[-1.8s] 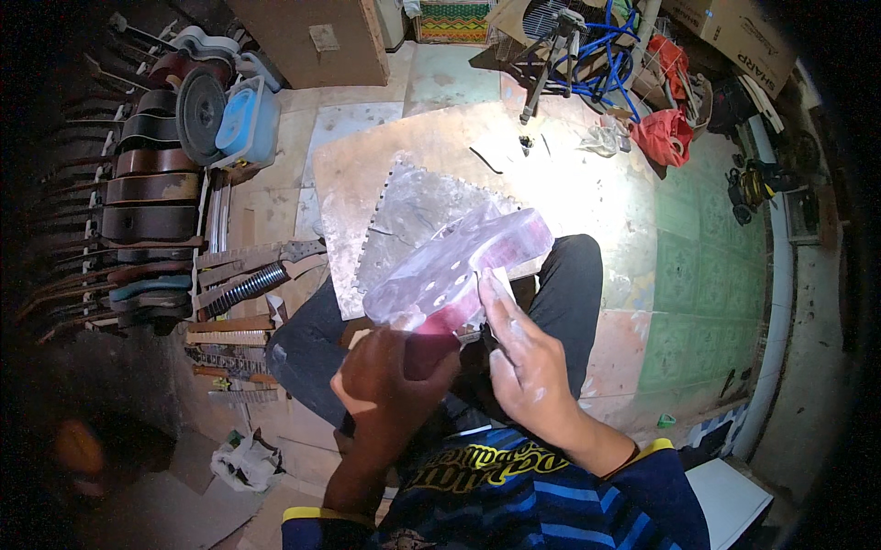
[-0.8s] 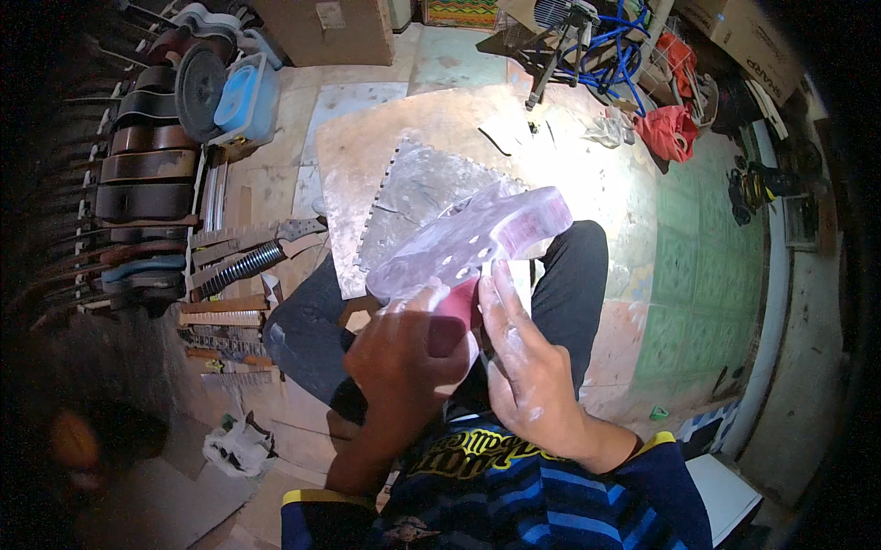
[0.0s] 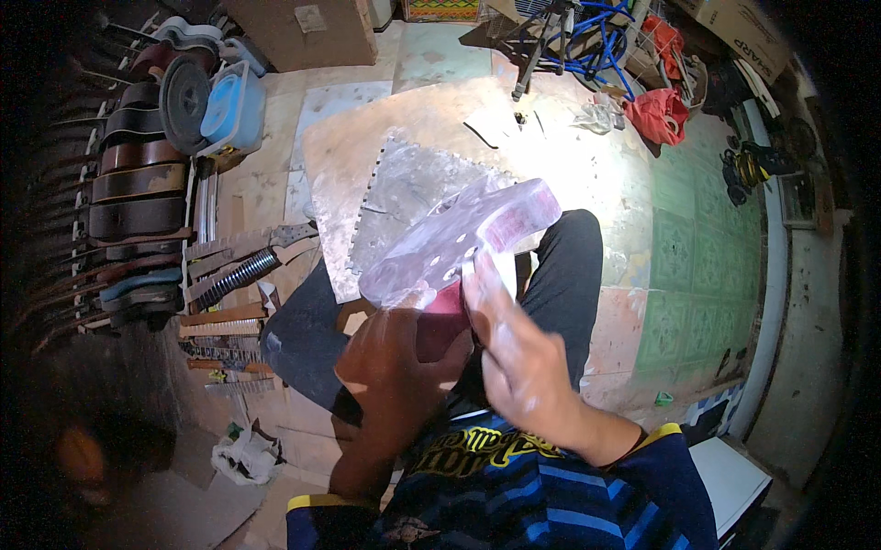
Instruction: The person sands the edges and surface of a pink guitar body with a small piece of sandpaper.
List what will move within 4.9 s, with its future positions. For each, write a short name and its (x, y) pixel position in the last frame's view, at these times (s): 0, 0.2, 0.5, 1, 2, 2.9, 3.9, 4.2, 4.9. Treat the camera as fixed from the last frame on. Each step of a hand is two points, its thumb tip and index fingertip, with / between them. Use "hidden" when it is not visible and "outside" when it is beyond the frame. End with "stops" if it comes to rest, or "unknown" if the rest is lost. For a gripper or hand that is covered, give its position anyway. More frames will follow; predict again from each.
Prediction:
pink guitar body: (457, 252) (458, 250) (463, 247) (459, 255) (473, 240) (476, 251) (468, 245) (464, 242) (453, 230)
small folded piece of sandpaper: (493, 272) (486, 270) (487, 272) (472, 227) (473, 260) (468, 243) (460, 233) (436, 225) (439, 212)
left hand: (458, 334)/(420, 306) (453, 326)/(409, 293) (451, 326)/(409, 302) (444, 321)/(401, 282) (437, 314)/(415, 256) (440, 326)/(429, 270) (431, 321)/(421, 262) (430, 314)/(407, 255) (420, 292)/(391, 240)
right hand: (495, 340)/(469, 277) (493, 334)/(466, 269) (488, 346)/(470, 276) (496, 263)/(457, 204) (471, 328)/(461, 261) (478, 306)/(466, 265) (469, 304)/(457, 242) (465, 267)/(418, 228) (451, 259)/(427, 203)

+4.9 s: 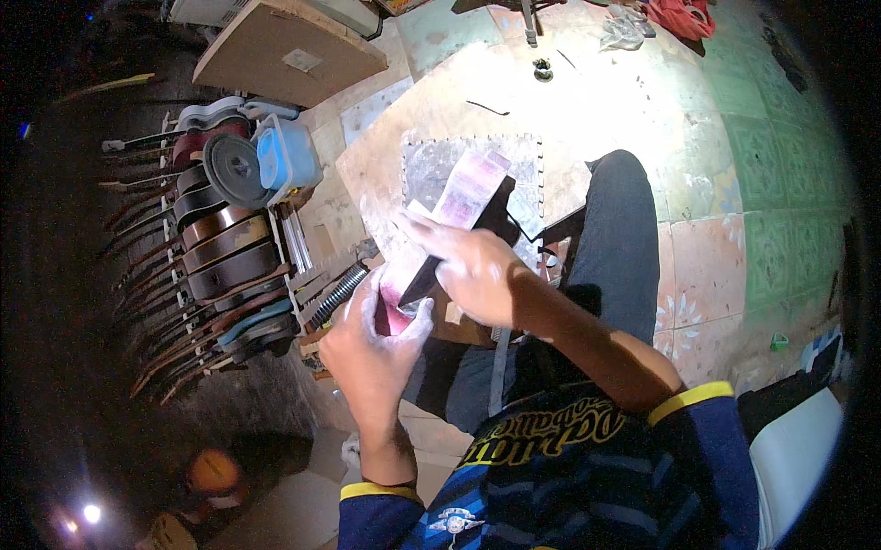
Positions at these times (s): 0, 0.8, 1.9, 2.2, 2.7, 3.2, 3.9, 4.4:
pink guitar body: (438, 236) (433, 236) (438, 239) (423, 252) (413, 267) (404, 265) (410, 265) (414, 276)
small folded piece of sandpaper: (417, 225) (429, 203) (404, 226) (403, 221) (381, 272) (394, 286) (392, 308) (392, 318)
left hand: (419, 303)/(378, 267) (421, 297)/(380, 272) (427, 302)/(390, 271) (423, 304)/(366, 259) (416, 314)/(375, 294) (416, 314)/(376, 293) (407, 316)/(360, 294) (426, 323)/(364, 296)
right hand: (440, 266)/(405, 221) (446, 245)/(423, 203) (446, 292)/(396, 247) (458, 289)/(401, 248) (436, 329)/(366, 297) (443, 328)/(362, 291) (433, 367)/(374, 333) (444, 372)/(370, 328)

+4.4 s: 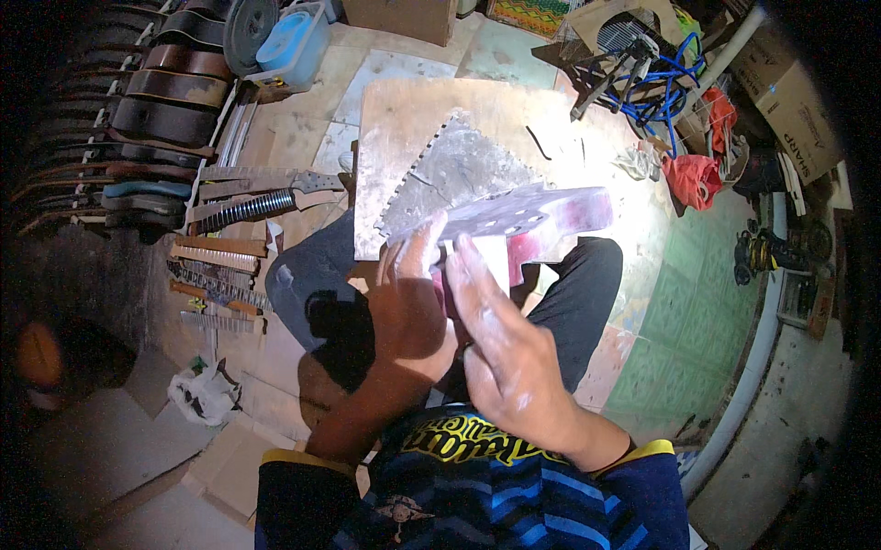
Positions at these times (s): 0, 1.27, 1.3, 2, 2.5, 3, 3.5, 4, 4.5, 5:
pink guitar body: (498, 234) (501, 234) (502, 233) (505, 204) (499, 196) (499, 214) (494, 224) (494, 231) (499, 233) (501, 226)
small folded piece of sandpaper: (479, 261) (554, 256) (560, 261) (558, 294) (479, 178) (537, 175) (529, 188) (523, 207) (514, 240) (510, 270)
left hand: (461, 285)/(427, 220) (467, 278)/(446, 227) (466, 277)/(451, 230) (470, 253)/(454, 199) (451, 229)/(439, 192) (482, 241)/(456, 200) (477, 251)/(455, 200) (483, 258)/(463, 212) (472, 246)/(456, 214) (473, 240)/(444, 202)
right hand: (495, 342)/(452, 259) (569, 322)/(540, 227) (577, 332)/(545, 236) (573, 342)/(558, 279) (495, 261)/(470, 182) (547, 252)/(520, 170) (556, 258)/(509, 176) (545, 262)/(504, 188) (528, 309)/(495, 236) (530, 319)/(516, 234)

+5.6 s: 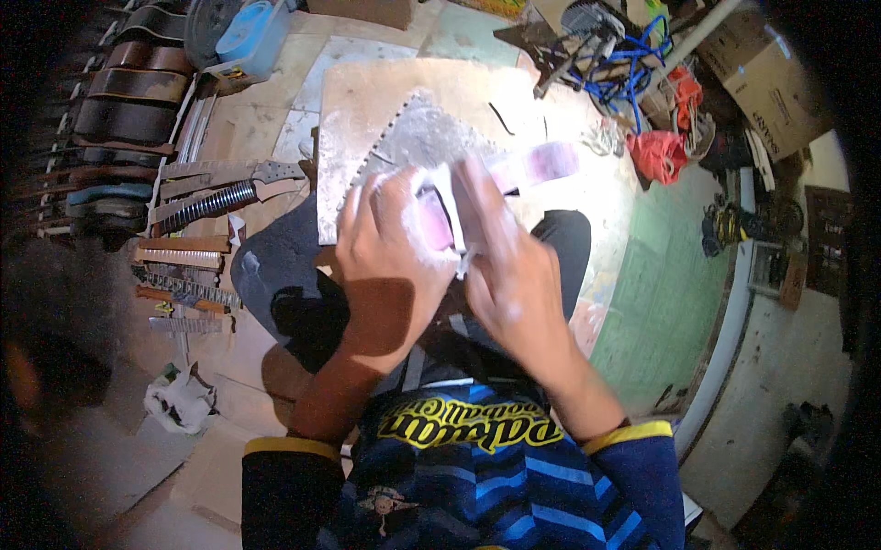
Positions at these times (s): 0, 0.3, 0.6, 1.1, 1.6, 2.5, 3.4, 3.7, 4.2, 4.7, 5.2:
pink guitar body: (475, 192) (475, 177) (486, 165) (499, 203) (483, 206) (481, 199) (484, 199) (482, 198) (483, 200) (488, 202) (490, 207)
small folded piece of sandpaper: (460, 206) (548, 263) (524, 261) (509, 172) (526, 174) (497, 235) (494, 182) (482, 204) (498, 198) (495, 218) (513, 179)
left hand: (434, 221)/(413, 169) (446, 218)/(429, 172) (440, 217)/(444, 169) (462, 268)/(427, 220) (455, 278)/(425, 258) (433, 263)/(426, 230) (453, 267)/(422, 224) (462, 254)/(425, 226) (446, 266)/(424, 231) (454, 259)/(435, 247) (448, 268)/(435, 263)
right hand: (474, 251)/(471, 159) (558, 314)/(545, 236) (545, 314)/(527, 252) (503, 238)/(502, 172) (512, 243)/(507, 175) (495, 295)/(469, 230) (504, 268)/(479, 197) (501, 277)/(476, 206) (502, 276)/(491, 202) (497, 277)/(490, 204) (518, 262)/(500, 197)

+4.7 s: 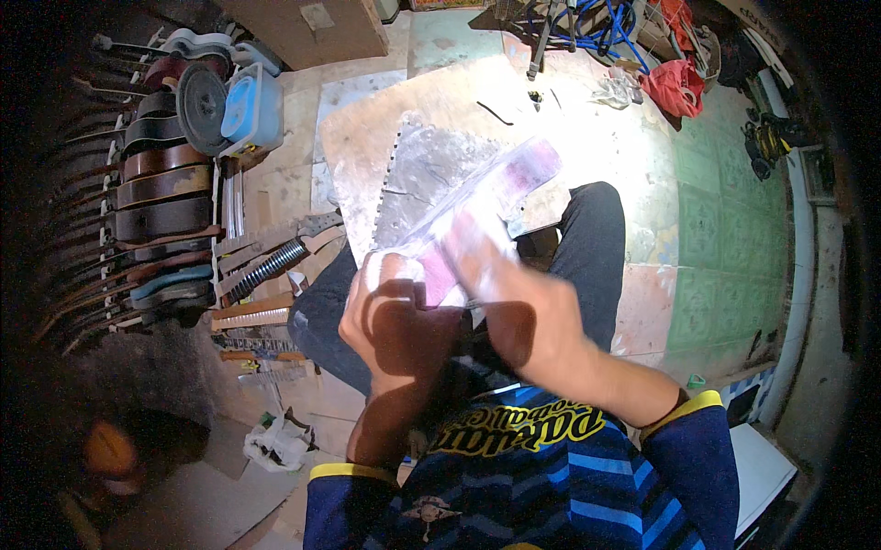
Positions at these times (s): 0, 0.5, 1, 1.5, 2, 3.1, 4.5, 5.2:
pink guitar body: (463, 220) (467, 224) (465, 202) (465, 208) (470, 207) (428, 171) (431, 184) (429, 195)
small folded piece of sandpaper: (471, 234) (477, 190) (462, 175) (457, 207) (459, 206) (513, 217) (462, 273) (447, 273)
left hand: (448, 283)/(421, 279) (444, 293)/(426, 294) (443, 261)/(398, 233) (437, 273)/(398, 229) (442, 273)/(408, 239) (380, 200)/(330, 159) (440, 130)/(445, 137) (471, 108)/(475, 109)
right hand: (495, 288)/(455, 226) (511, 268)/(466, 213) (493, 222)/(453, 167) (476, 262)/(448, 206) (480, 260)/(447, 201) (519, 253)/(516, 209) (459, 298)/(442, 244) (445, 312)/(442, 271)

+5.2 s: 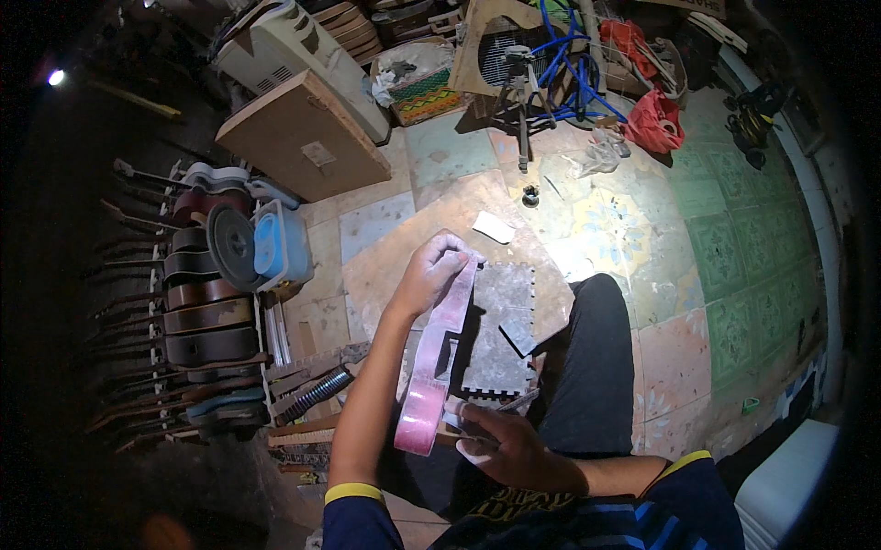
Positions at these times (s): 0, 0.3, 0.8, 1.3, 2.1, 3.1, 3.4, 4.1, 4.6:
pink guitar body: (440, 344) (434, 347) (439, 340) (443, 339) (457, 377) (428, 380) (430, 362) (435, 367) (442, 375)
small folded piece of sandpaper: (460, 412) (459, 416) (471, 420) (507, 356) (550, 364) (490, 324) (533, 294) (417, 353) (432, 377)
left hand: (460, 258)/(466, 255) (463, 262)/(471, 247) (454, 271)/(442, 245) (393, 263)/(390, 255) (413, 353)/(379, 326) (450, 403)/(405, 360) (459, 372)/(415, 335) (439, 368)/(421, 354) (448, 376)/(431, 362)
right hand: (460, 443)/(456, 410) (460, 450)/(457, 411) (461, 448)/(458, 401) (472, 415)/(490, 348) (529, 410)/(540, 349) (476, 349)/(471, 317) (537, 327)/(524, 282) (447, 402)/(407, 357) (468, 408)/(419, 368)

